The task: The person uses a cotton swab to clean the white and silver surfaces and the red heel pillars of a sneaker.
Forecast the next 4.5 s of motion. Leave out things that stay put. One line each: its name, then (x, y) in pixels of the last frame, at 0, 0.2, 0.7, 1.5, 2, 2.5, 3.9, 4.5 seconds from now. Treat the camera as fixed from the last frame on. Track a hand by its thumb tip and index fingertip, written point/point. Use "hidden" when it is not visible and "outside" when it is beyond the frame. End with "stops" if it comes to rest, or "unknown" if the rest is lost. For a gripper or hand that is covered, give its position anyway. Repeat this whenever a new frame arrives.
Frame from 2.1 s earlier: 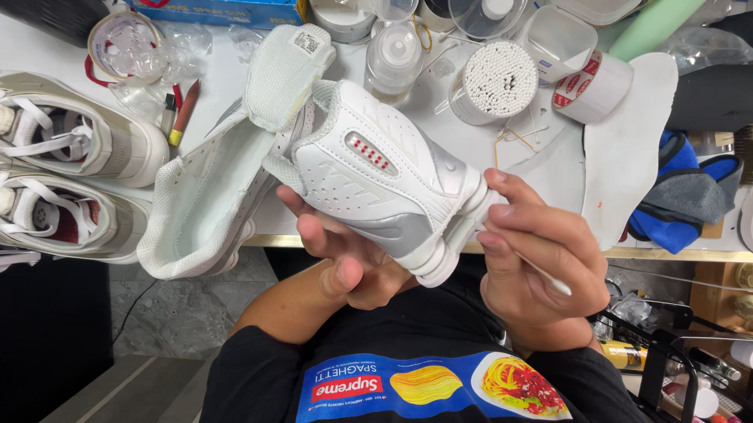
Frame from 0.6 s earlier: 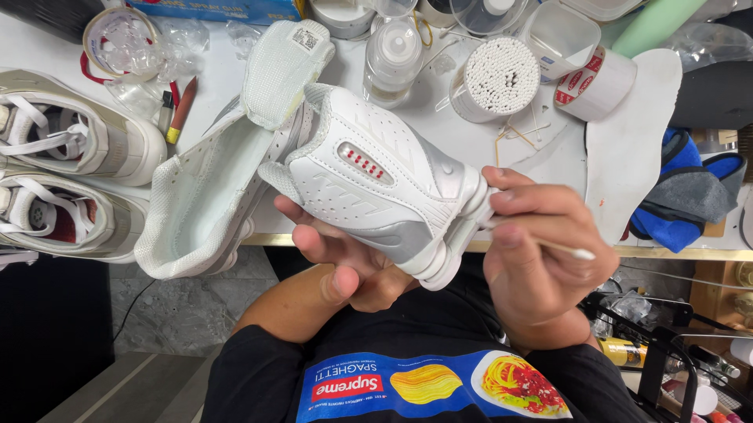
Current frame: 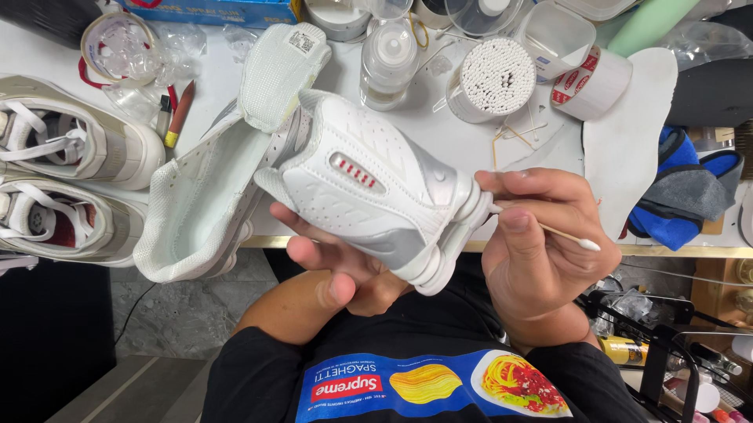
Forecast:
white and silver sneaker with red heel pillars: (374, 190) (370, 203) (352, 211) (348, 205) (355, 203) (363, 186) (357, 199) (358, 198)
wooden cotton swab: (547, 228) (540, 222) (516, 260) (512, 262) (524, 256) (537, 249) (482, 299) (482, 288)
left hand: (398, 258)/(338, 291) (387, 262)/(321, 296) (364, 273)/(290, 280) (396, 254)/(370, 277) (415, 250)/(391, 262) (424, 254)/(400, 255) (411, 244)/(383, 251) (409, 249)/(375, 268)
right hand: (513, 210)/(507, 214) (508, 209)/(500, 215) (481, 251)/(485, 235) (468, 237)/(476, 228) (481, 226)/(490, 219) (506, 230)/(513, 219) (432, 273)/(444, 265) (443, 252)/(456, 248)

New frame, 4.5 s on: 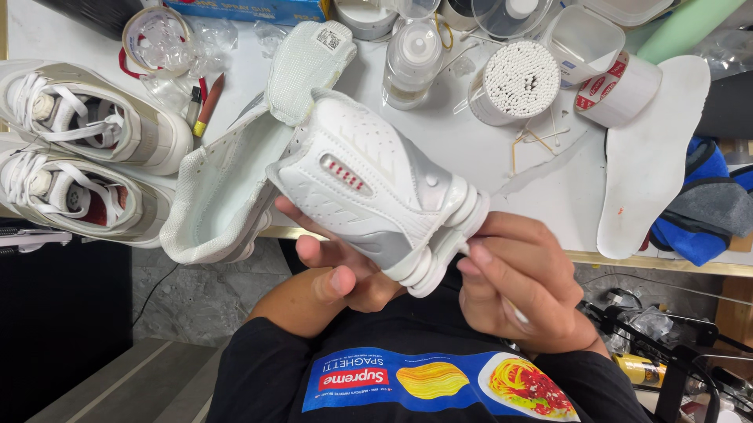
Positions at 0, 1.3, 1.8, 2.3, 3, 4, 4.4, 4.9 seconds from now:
wooden cotton swab: (497, 284) (518, 266) (522, 260) (519, 259) (517, 262) (509, 270) (543, 242) (533, 243)
left hand: (424, 245)/(391, 260) (428, 251)/(400, 257) (420, 249)/(388, 240) (427, 252)/(407, 241) (422, 249)/(386, 254) (423, 264)/(393, 242) (421, 255)/(396, 252) (419, 236)/(378, 209)
right hand: (459, 247)/(472, 243) (483, 228)/(499, 224) (491, 214)/(506, 212) (484, 214)/(499, 211) (486, 223)/(497, 220) (475, 230)/(487, 227) (512, 223)/(510, 220) (494, 219)/(493, 222)

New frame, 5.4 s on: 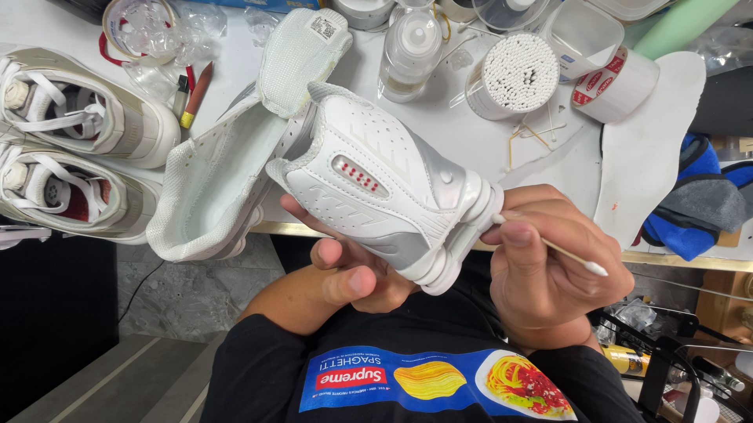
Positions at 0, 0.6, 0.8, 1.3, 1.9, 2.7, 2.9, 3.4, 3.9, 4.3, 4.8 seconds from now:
white and silver sneaker with red heel pillars: (384, 188) (370, 192) (367, 198) (360, 196) (372, 198) (405, 205) (401, 207) (394, 199) (384, 188) (393, 182) (402, 177)
wooden cotton swab: (549, 244) (528, 253) (536, 250) (529, 255) (546, 250) (520, 282) (522, 279) (511, 303) (508, 300) (510, 293) (528, 269)
left hand: (422, 259)/(377, 231) (403, 272)/(356, 257) (398, 287)/(363, 283) (396, 280)/(363, 275) (396, 266)/(367, 263) (411, 298)/(380, 312) (418, 293)/(388, 313) (402, 265)/(381, 263) (407, 257)/(379, 235) (434, 226)/(391, 205) (449, 258)/(407, 241)
right hand: (511, 215)/(505, 216) (495, 227)/(492, 226) (508, 231)/(509, 231) (489, 231)/(489, 231) (517, 227)/(517, 230) (489, 275)/(515, 263) (501, 268)/(514, 258) (477, 297)/(485, 283) (463, 289)/(476, 274) (465, 277)/(477, 265) (501, 258)/(516, 255)

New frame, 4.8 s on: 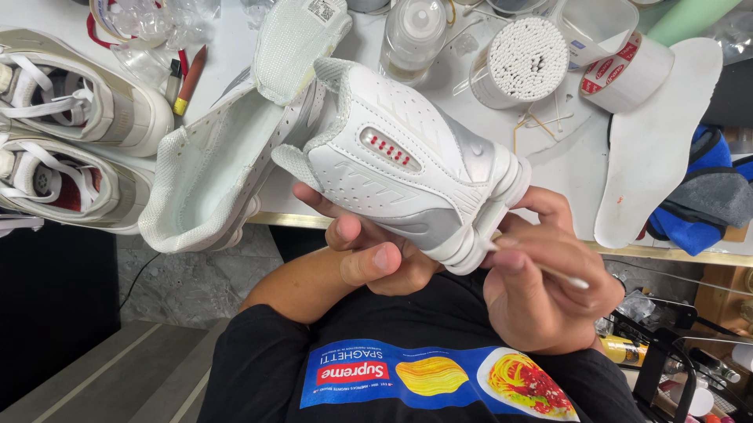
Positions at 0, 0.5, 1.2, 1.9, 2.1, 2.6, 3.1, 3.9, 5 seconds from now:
white and silver sneaker with red heel pillars: (402, 165) (403, 157) (412, 122) (493, 221) (512, 198) (488, 198) (453, 185) stops
wooden cotton swab: (535, 264) (528, 273) (579, 241) (643, 220) (662, 224) (640, 260) (573, 266) (570, 279) (561, 288)
left hand: (450, 250)/(407, 232) (469, 215)/(395, 226) (461, 201)/(417, 224) (424, 273)/(409, 223) (443, 215)/(434, 131) (468, 268)/(472, 204) (469, 272)/(473, 234) (467, 279)/(467, 242) (466, 280)/(462, 244)
right hand: (507, 252)/(523, 249) (506, 253)/(510, 252) (542, 232)/(556, 210) (638, 225)/(609, 193) (655, 215)/(637, 195) (589, 242)/(599, 232) (523, 277)/(528, 251) (511, 287)/(522, 262) (500, 291)/(518, 269)

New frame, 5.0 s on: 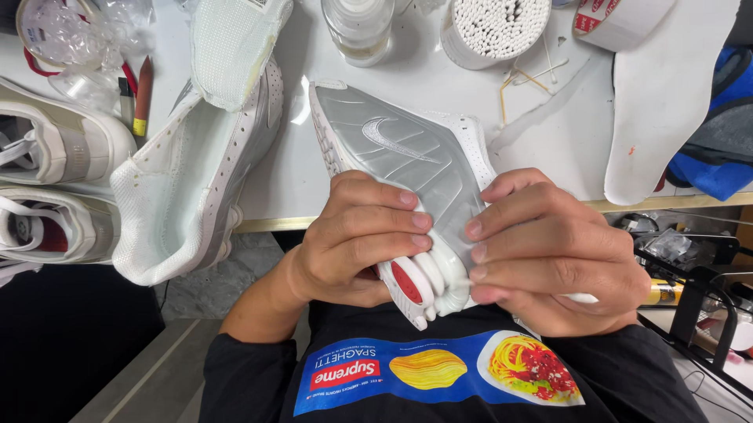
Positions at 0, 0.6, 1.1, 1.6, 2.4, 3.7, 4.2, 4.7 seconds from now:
white and silver sneaker with red heel pillars: (412, 182) (409, 189) stops
wooden cotton swab: (532, 290) (525, 279) (518, 302) (516, 300) (516, 305) (504, 308) (508, 308) (515, 304)
left hand: (441, 276)/(424, 245) (429, 275)/(417, 243) (425, 278)/(413, 244) (426, 274)/(411, 243) (427, 277)/(412, 246) (420, 277)/(403, 245) (422, 278)/(406, 246) (426, 281)/(412, 250)
right hand: (468, 295)/(482, 273) (464, 272)/(489, 252) (453, 297)/(471, 281) (446, 291)/(464, 270) (446, 303)/(462, 283) (435, 305)/(444, 292) (436, 309)/(446, 297) (456, 301)/(468, 291)

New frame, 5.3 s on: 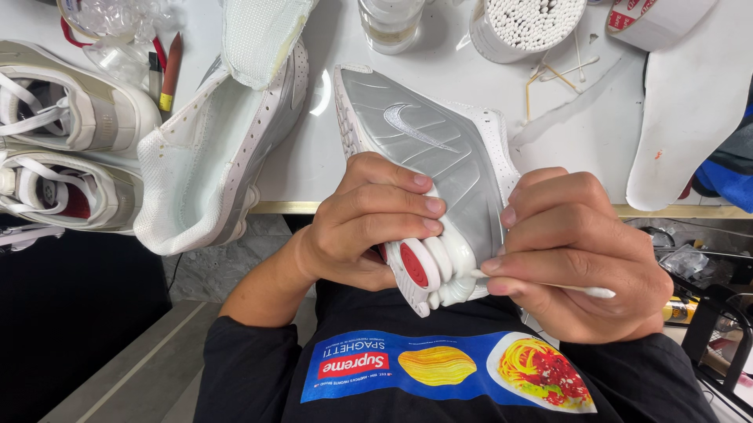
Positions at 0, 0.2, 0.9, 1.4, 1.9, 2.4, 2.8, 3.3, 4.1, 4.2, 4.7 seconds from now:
wooden cotton swab: (545, 283) (545, 277) (539, 272) (534, 271) (533, 263) (531, 271) (532, 274) (536, 279) (532, 278) (530, 267) (542, 271)
left hand: (448, 267)/(435, 227) (447, 267)/(435, 226) (453, 263)/(439, 224) (447, 259)/(431, 216) stops
right hand: (472, 282)/(487, 257) (476, 276)/(493, 252) (473, 272)/(490, 248) (470, 266)/(487, 245) (469, 257)/(491, 237) (464, 268)/(483, 248) (470, 263)/(483, 242) (470, 269)/(485, 248) (463, 265)/(482, 246) (465, 256)/(488, 241) (477, 253)/(497, 240)

